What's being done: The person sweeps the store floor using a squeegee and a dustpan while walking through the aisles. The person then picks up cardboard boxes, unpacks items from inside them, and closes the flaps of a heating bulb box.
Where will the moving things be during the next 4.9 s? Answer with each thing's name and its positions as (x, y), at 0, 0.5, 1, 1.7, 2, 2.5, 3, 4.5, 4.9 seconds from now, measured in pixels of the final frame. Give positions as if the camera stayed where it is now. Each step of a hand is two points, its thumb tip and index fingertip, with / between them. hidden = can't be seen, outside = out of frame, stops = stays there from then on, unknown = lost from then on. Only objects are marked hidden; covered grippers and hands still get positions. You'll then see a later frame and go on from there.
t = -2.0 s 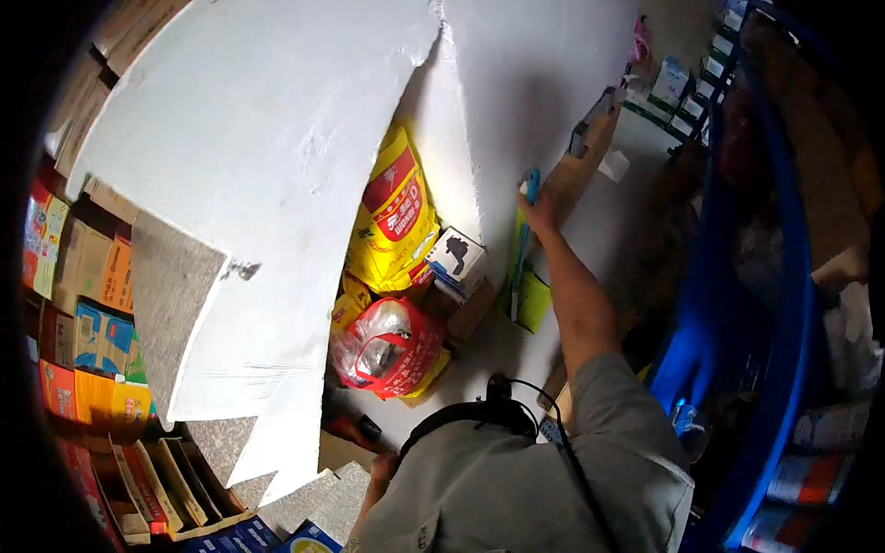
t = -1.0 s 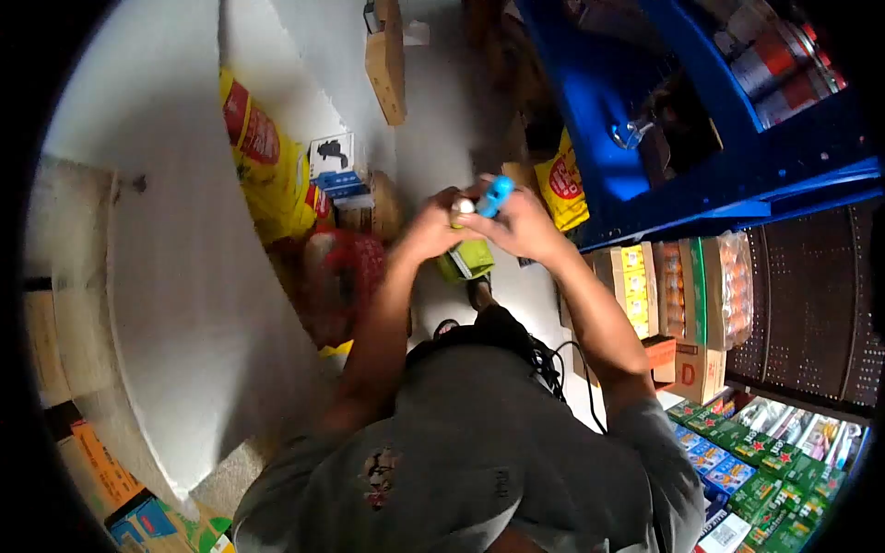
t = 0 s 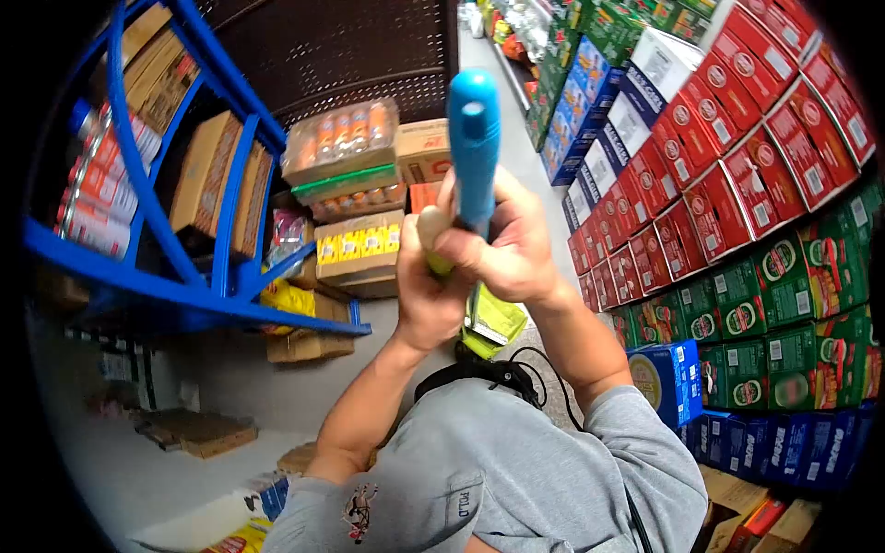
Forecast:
blue-handled broom: (474, 214) (697, 215) (656, 250) (606, 266) (600, 280) (592, 246) (584, 171) (525, 108) (528, 84)
lime green long-handled dustpan: (491, 321) (576, 256) (560, 188) (548, 125) (542, 122) (534, 104) (534, 73) (522, 55) (520, 56)
left hand: (477, 256)/(453, 238) (592, 142)/(575, 149) (542, 83)/(535, 92) (517, 38)/(513, 48) (501, 28)/(498, 39) (487, 13)/(485, 23) outside/(492, 2) outside (537, 13)/(531, 12)
right hand: (431, 246)/(453, 215) (746, 173)/(728, 185) (678, 261)/(672, 269) (620, 299)/(617, 303) (607, 322)/(602, 332) (573, 269)/(571, 273) (567, 225)/(564, 228) (496, 96)/(495, 103) (497, 74)/(494, 81)

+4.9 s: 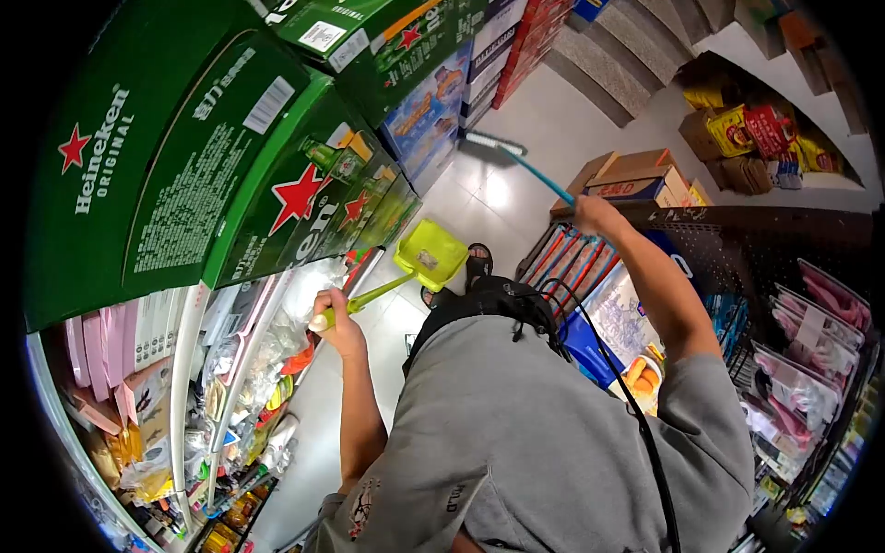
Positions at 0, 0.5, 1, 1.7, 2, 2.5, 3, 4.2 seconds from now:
blue-handled broom: (536, 173) (475, 253) (471, 263) (570, 209) (600, 160) (603, 156) (623, 135) (687, 90)
lime green long-handled dustpan: (429, 259) (408, 279) (369, 327) (424, 303) (441, 280) (489, 253) (582, 140) (663, 60)
left hand: (334, 291)/(340, 305) (321, 303)/(330, 316) (320, 327)/(322, 337) (345, 345)/(351, 342) (349, 353)/(351, 350) (385, 317)/(386, 323) (503, 166)/(497, 173) (635, 23)/(628, 27)
right hand: (577, 217)/(578, 217) (490, 300)/(492, 297) (514, 323)/(512, 305) (572, 262)/(574, 260) (584, 192)/(586, 192) (583, 182)/(584, 185) (600, 161)/(600, 165) (681, 99)/(678, 99)

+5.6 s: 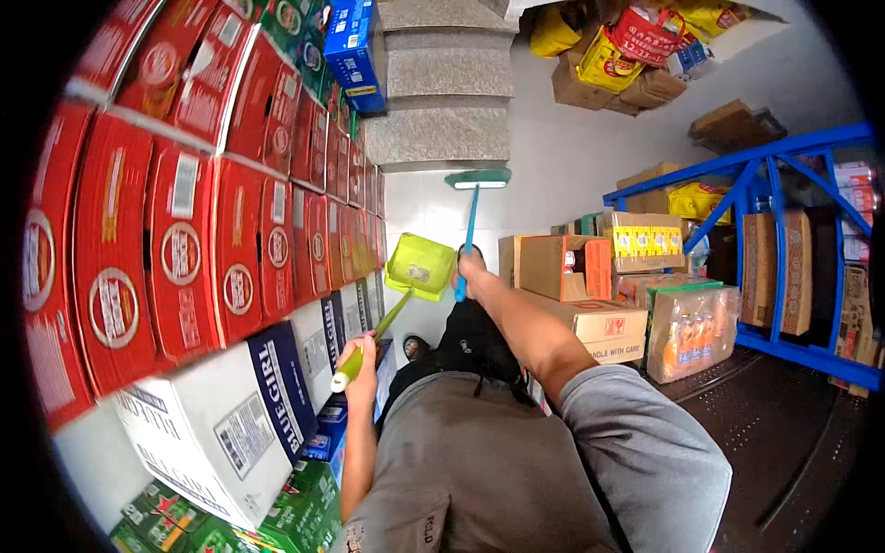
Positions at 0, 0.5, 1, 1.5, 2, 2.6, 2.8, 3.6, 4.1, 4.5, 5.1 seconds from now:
blue-handled broom: (472, 224) (487, 283) (491, 259) (497, 392) (509, 471) (513, 503) (508, 514) (496, 552) (481, 517) (505, 544) outside
lime green long-handled dustpan: (419, 270) (392, 353) (418, 373) (431, 481) (461, 539) outside outside outside outside outside outside
left hand: (369, 339)/(374, 347) (370, 389)/(375, 397) (391, 472)/(396, 464) (399, 512)/(404, 506) outside/(426, 545) outside outside outside outside outside outside
right hand: (466, 252)/(458, 263) (536, 340)/(541, 334) (520, 293)/(525, 292) (516, 434)/(523, 419) (525, 502)/(532, 488) (519, 526)/(525, 517) (515, 538)/(521, 527) outside (495, 528)/(497, 520) outside/(526, 551) outside

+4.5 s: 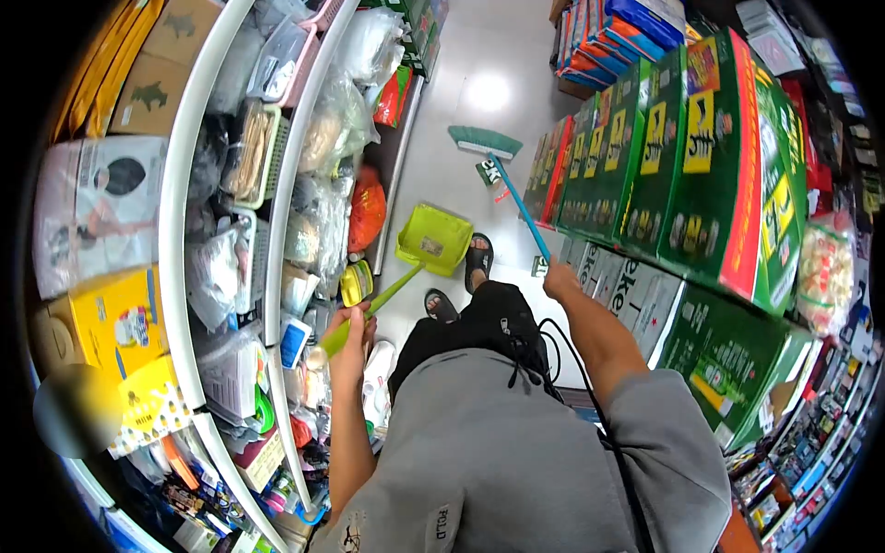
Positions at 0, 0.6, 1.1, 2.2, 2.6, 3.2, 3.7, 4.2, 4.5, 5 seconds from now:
blue-handled broom: (521, 207) (522, 260) (541, 121) (510, 227) (462, 152) (459, 327) (458, 359) (434, 350) (489, 315) (491, 261)
lime green long-handled dustpan: (433, 243) (413, 309) (441, 256) (416, 321) (413, 322) (411, 398) (395, 466) (415, 483) (415, 476) (415, 424)
green cardboard scrap with red strip: (489, 171) (479, 256) stops
left hand: (355, 309)/(365, 310) (368, 343)/(373, 345) (393, 365)/(389, 365) (390, 405)/(389, 405) (412, 436)/(409, 437) (394, 456)/(398, 458) (401, 511)/(398, 509) (413, 529)/(414, 528) (412, 518)/(413, 518) (398, 480)/(396, 479)
right hand: (550, 271)/(553, 257) (555, 338)/(562, 324) (525, 167)/(524, 175) (548, 307)/(550, 300) (471, 196)/(477, 203) (519, 360)/(520, 346) (546, 372)/(537, 358) (490, 333)/(486, 323) (572, 289)/(555, 277) (553, 276)/(557, 268)

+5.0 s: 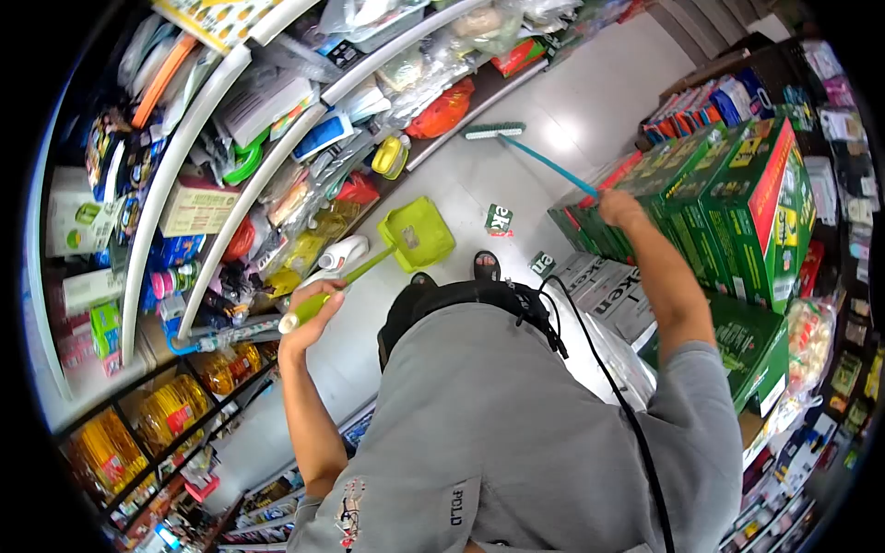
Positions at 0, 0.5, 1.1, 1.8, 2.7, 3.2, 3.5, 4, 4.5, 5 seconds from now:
blue-handled broom: (552, 165) (506, 277) (452, 286) (492, 213) (494, 285) (466, 284) (445, 302) (477, 254) (448, 318) (412, 274)
lime green long-handled dustpan: (413, 235) (397, 225) (409, 224) (407, 240) (405, 263) (376, 275) (372, 288) (383, 290) (374, 314) (345, 337)
green cardboard scrap with red strip: (499, 218) (480, 221) (452, 227) (407, 243) (404, 267) (375, 281) (373, 293) (384, 296) (376, 319) (350, 341)
left hand: (342, 296)/(337, 298) (339, 218)/(340, 221) (428, 196)/(411, 195) (339, 213)/(337, 225) (354, 224)/(349, 235) (331, 246)/(326, 260) (328, 259)/(327, 269) (318, 310)/(319, 321) (302, 319)/(312, 323) (288, 370)/(297, 368)
right hand: (596, 203)/(599, 205) (530, 349)/(534, 344) (444, 328)/(437, 333) (496, 271)/(500, 272) (502, 332)/(502, 338) (502, 334)/(499, 338) (479, 335)/(479, 344) (525, 293)/(530, 295) (491, 332)/(496, 335) (452, 295)/(460, 298)

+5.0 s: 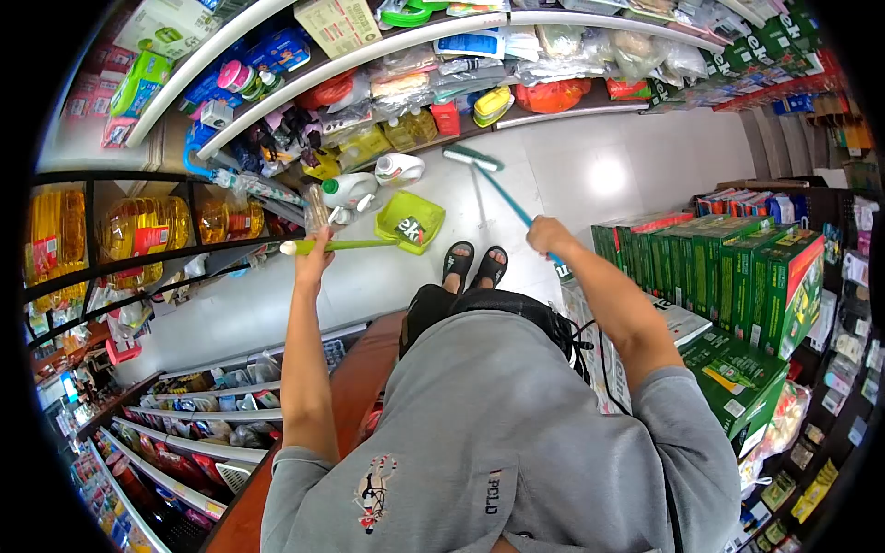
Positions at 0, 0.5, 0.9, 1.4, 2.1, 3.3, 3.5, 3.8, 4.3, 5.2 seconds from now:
blue-handled broom: (507, 199) (508, 242) (598, 290) (580, 332) (597, 299) (504, 289) (506, 289) (546, 258) (553, 268) (517, 430)
lime green long-handled dustpan: (408, 224) (403, 220) (472, 217) (557, 221) (650, 233) (648, 265) (643, 259) (643, 261) (631, 261) (585, 330)
green cardboard scrap with red strip: (411, 231) (404, 225) (470, 221) (552, 223) (646, 230) (648, 260) (645, 255) (644, 255) (634, 256) (589, 326)
green cardboard scrap with white letters: (563, 270) (563, 270) (563, 270) (551, 275) (544, 284) (544, 284) (544, 284) (550, 279) (588, 239) (570, 288)
left hand: (324, 226)/(331, 232) (323, 222)/(329, 227) (364, 201)/(365, 211) (466, 167)/(459, 175) (641, 150)/(628, 148) (692, 253)/(686, 242) (676, 259)/(674, 247) (665, 277)/(668, 262) (683, 265)/(681, 252) (670, 269)/(671, 260)
right hand: (536, 235)/(539, 243) (566, 279)/(567, 286) (609, 349)/(603, 351) (569, 390)/(562, 392) (570, 346)/(566, 346) (471, 259)/(467, 248) (479, 256)/(479, 245) (524, 239)/(524, 232) (506, 246)/(501, 235) (503, 402)/(499, 398)

